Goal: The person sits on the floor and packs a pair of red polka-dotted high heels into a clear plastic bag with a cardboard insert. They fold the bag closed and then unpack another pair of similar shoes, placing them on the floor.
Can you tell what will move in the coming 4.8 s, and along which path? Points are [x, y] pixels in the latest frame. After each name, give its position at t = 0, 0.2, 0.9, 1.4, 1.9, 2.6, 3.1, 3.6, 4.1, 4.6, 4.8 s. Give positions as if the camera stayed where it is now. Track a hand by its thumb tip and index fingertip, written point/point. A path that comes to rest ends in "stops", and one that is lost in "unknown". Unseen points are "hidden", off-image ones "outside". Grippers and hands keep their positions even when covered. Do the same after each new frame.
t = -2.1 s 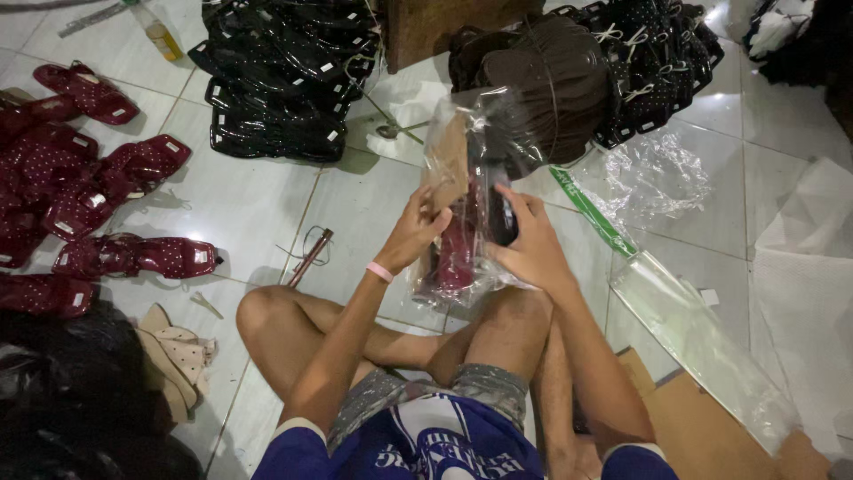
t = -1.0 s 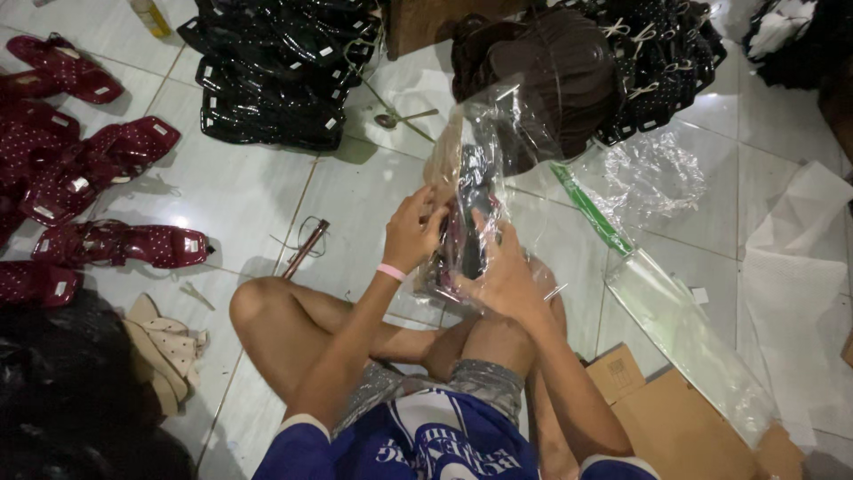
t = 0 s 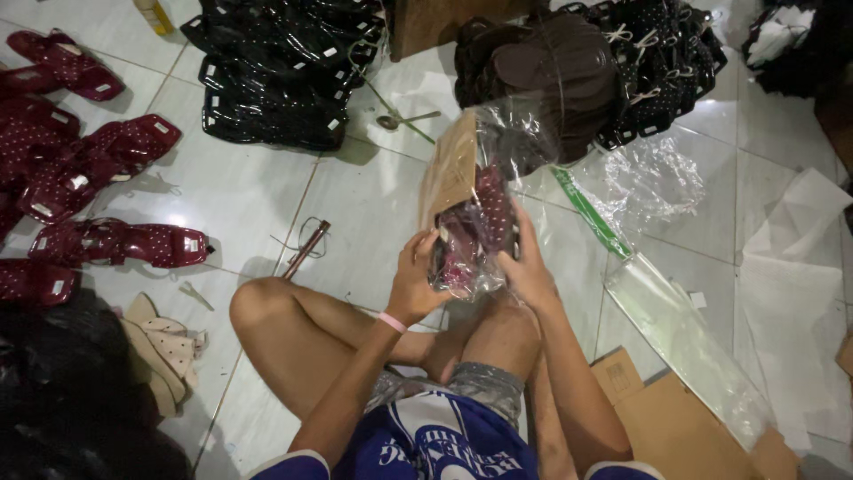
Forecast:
clear plastic bag of red polka-dot shoes with cardboard: [473, 211] [473, 204] [466, 211] [458, 217] [459, 217] [458, 222] [458, 222] [442, 222] [456, 235] [455, 223] [451, 221]
left hand: [465, 295]/[433, 231] [462, 290]/[434, 230] [456, 287]/[435, 251] [454, 268]/[412, 198] [479, 242]/[433, 173] [477, 263]/[469, 207] [470, 246]/[456, 233] [403, 200]/[420, 218] [452, 250]/[436, 234] [420, 222]/[428, 229] [419, 214]/[426, 229]
right hand: [495, 258]/[513, 202] [472, 259]/[510, 204] [437, 261]/[461, 207] [447, 242]/[458, 208] [597, 264]/[601, 262] [478, 250]/[494, 218] [480, 240]/[492, 220] [502, 206]/[490, 199] [559, 282]/[515, 218] [489, 276]/[532, 230] [464, 265]/[496, 235]

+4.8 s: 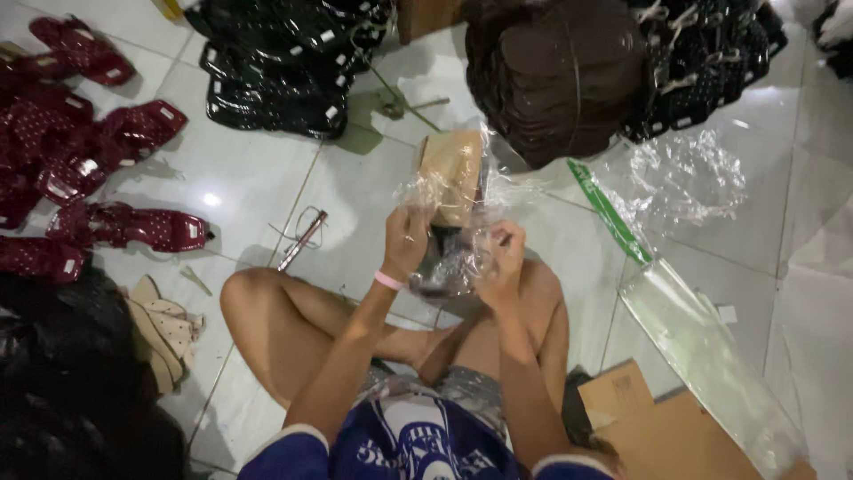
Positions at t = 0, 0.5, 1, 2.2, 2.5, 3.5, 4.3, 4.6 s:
clear plastic bag of red polka-dot shoes with cardboard: [450, 213] [448, 212] [454, 217] [453, 210] [459, 216] [468, 209] [463, 199] [466, 194]
left hand: [417, 205]/[425, 221] [444, 219]/[437, 184] [418, 181]/[436, 205] [447, 197]/[433, 164] [410, 173]/[427, 177] [428, 175]/[439, 168] [401, 157]/[415, 158] [394, 156]/[414, 144]
right hand: [463, 259]/[497, 230] [539, 223]/[517, 204] [543, 240]/[539, 211] [523, 172]/[511, 166] [526, 189]/[521, 185] [540, 170]/[541, 177] [530, 172]/[516, 159] [537, 169]/[526, 178]

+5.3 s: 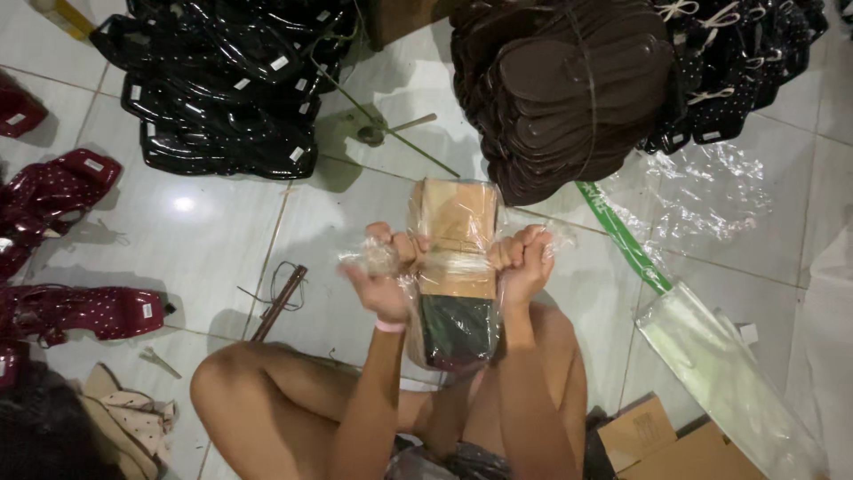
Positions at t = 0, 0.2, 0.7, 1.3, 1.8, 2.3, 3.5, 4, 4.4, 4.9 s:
clear plastic bag of red polka-dot shoes with cardboard: [457, 275] [453, 274] [453, 267] [455, 278] [472, 198] [477, 257] [447, 299] [433, 339] [432, 310] [455, 305]
left hand: [349, 264]/[387, 246] [415, 252]/[402, 239] [351, 222]/[384, 217] [345, 232]/[370, 262] [300, 192]/[343, 223] [323, 195]/[356, 242] [377, 260]/[399, 287] [408, 289]/[421, 297] [400, 280]/[415, 273] [404, 268]/[422, 285]
right hand: [546, 235]/[525, 242] [548, 230]/[528, 241] [540, 223]/[530, 239] [549, 228]/[539, 258] [627, 163]/[585, 184] [647, 193]/[604, 233] [559, 250]/[540, 296] [449, 292]/[447, 315] [473, 265]/[466, 295] [531, 246]/[522, 278]

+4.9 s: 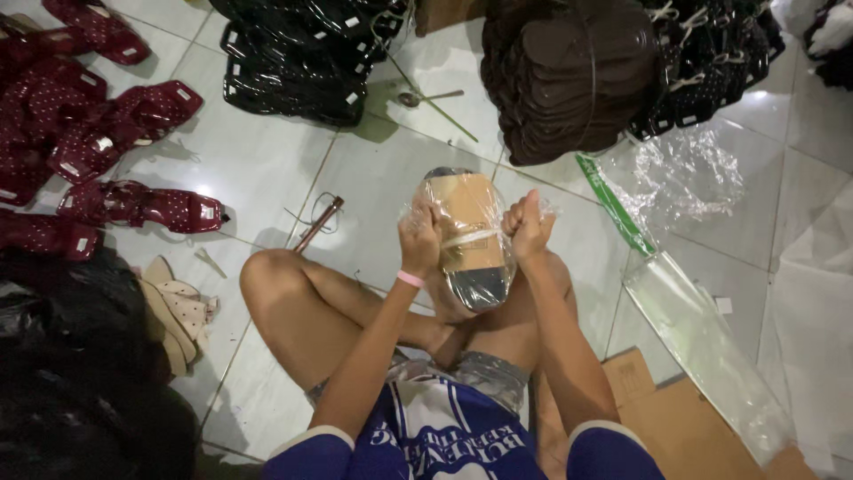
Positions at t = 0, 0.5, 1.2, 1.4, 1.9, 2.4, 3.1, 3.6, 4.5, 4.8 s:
clear plastic bag of red polka-dot shoes with cardboard: [467, 241] [448, 246] [426, 252] [409, 245] [418, 234] [421, 240] [432, 255] [426, 244] [451, 213] [442, 258]
left hand: [427, 206]/[440, 224] [456, 221]/[466, 226] [387, 241]/[378, 225] [341, 223]/[343, 229] [348, 226]/[352, 231] [353, 223]/[361, 245] [368, 239]/[370, 246] [445, 169]/[447, 200] [454, 141]/[465, 174] [471, 221]/[467, 221]
right hand: [534, 194]/[524, 224] [458, 249]/[467, 246] [451, 255]/[450, 223] [451, 276]/[461, 242] [424, 235]/[429, 213] [431, 231]/[430, 227] [449, 234]/[454, 232] [501, 262]/[496, 247] [458, 226]/[474, 201] [478, 259]/[477, 256]

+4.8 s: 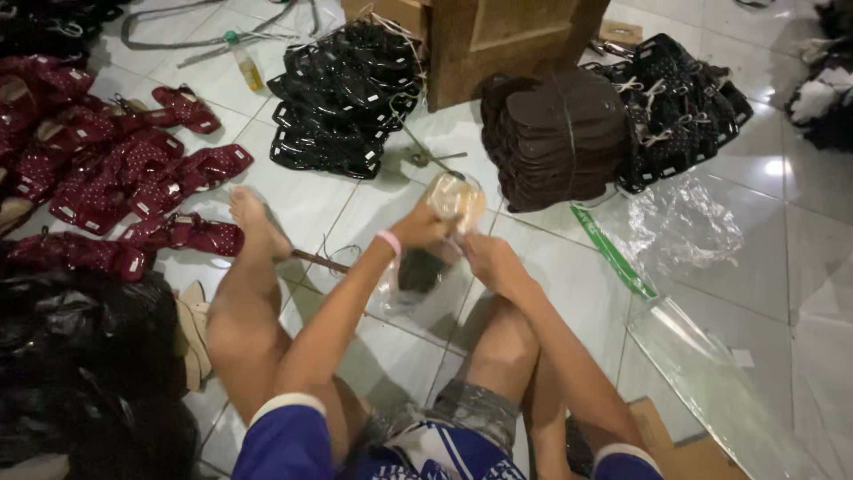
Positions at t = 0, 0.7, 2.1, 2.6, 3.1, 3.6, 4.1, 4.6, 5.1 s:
clear plastic bag of red polka-dot shoes with cardboard: [433, 247] [442, 308] [443, 311] [440, 309] [440, 309] [430, 302] [429, 326] [437, 291] [437, 278]
left hand: [460, 215]/[459, 220] [432, 311]/[445, 290] [436, 317]/[440, 302] [426, 316]/[437, 307] [445, 358]/[422, 326] [402, 305]/[364, 307] [396, 345]/[359, 343] [428, 238]/[431, 263] [445, 271]/[458, 289]
right hand: [463, 247]/[463, 247] [477, 284]/[472, 290] [461, 324]/[452, 307] [476, 307]/[464, 313] [467, 313]/[455, 316] [520, 397]/[509, 385] [570, 424]/[572, 417] [498, 342]/[489, 344] [454, 285]/[449, 277]

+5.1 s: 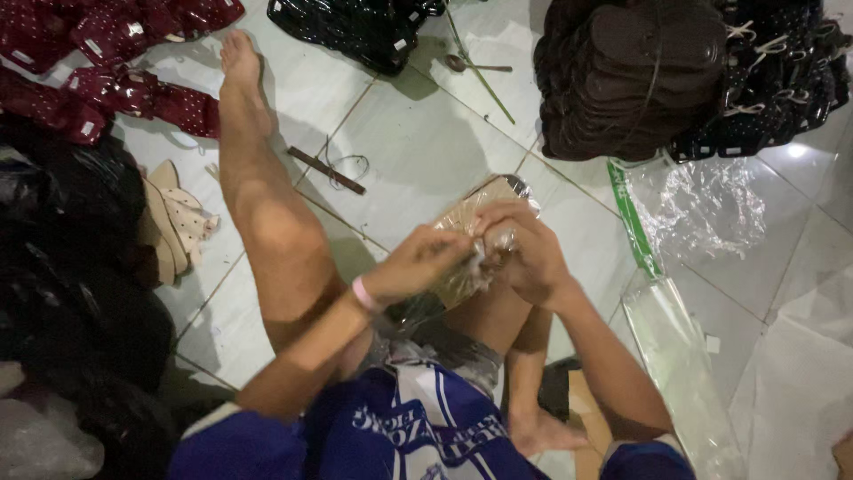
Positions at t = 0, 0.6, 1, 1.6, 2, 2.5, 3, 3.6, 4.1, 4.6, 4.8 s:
clear plastic bag of red polka-dot shoes with cardboard: [460, 253] [436, 262] [434, 265] [447, 258] [438, 248] [448, 243] [446, 235] [431, 251] [382, 244] [381, 240] [399, 249]
left hand: [473, 249]/[484, 271] [424, 287]/[430, 278] [430, 284]/[442, 279] [445, 282]/[448, 277] [426, 268]/[427, 267] [438, 273]/[435, 247] [463, 241]/[448, 265] [406, 260]/[404, 273] [343, 239]/[296, 225] [334, 230]/[312, 221] [312, 241]/[312, 226]
right hand: [478, 263]/[474, 254] [434, 251]/[438, 244] [460, 295]/[448, 275] [464, 277]/[454, 262] [487, 249]/[475, 260] [497, 229]/[481, 239] [479, 170]/[477, 179] [465, 182]/[462, 191] [458, 218]/[435, 217] [437, 215]/[441, 203] [454, 250]/[466, 226]

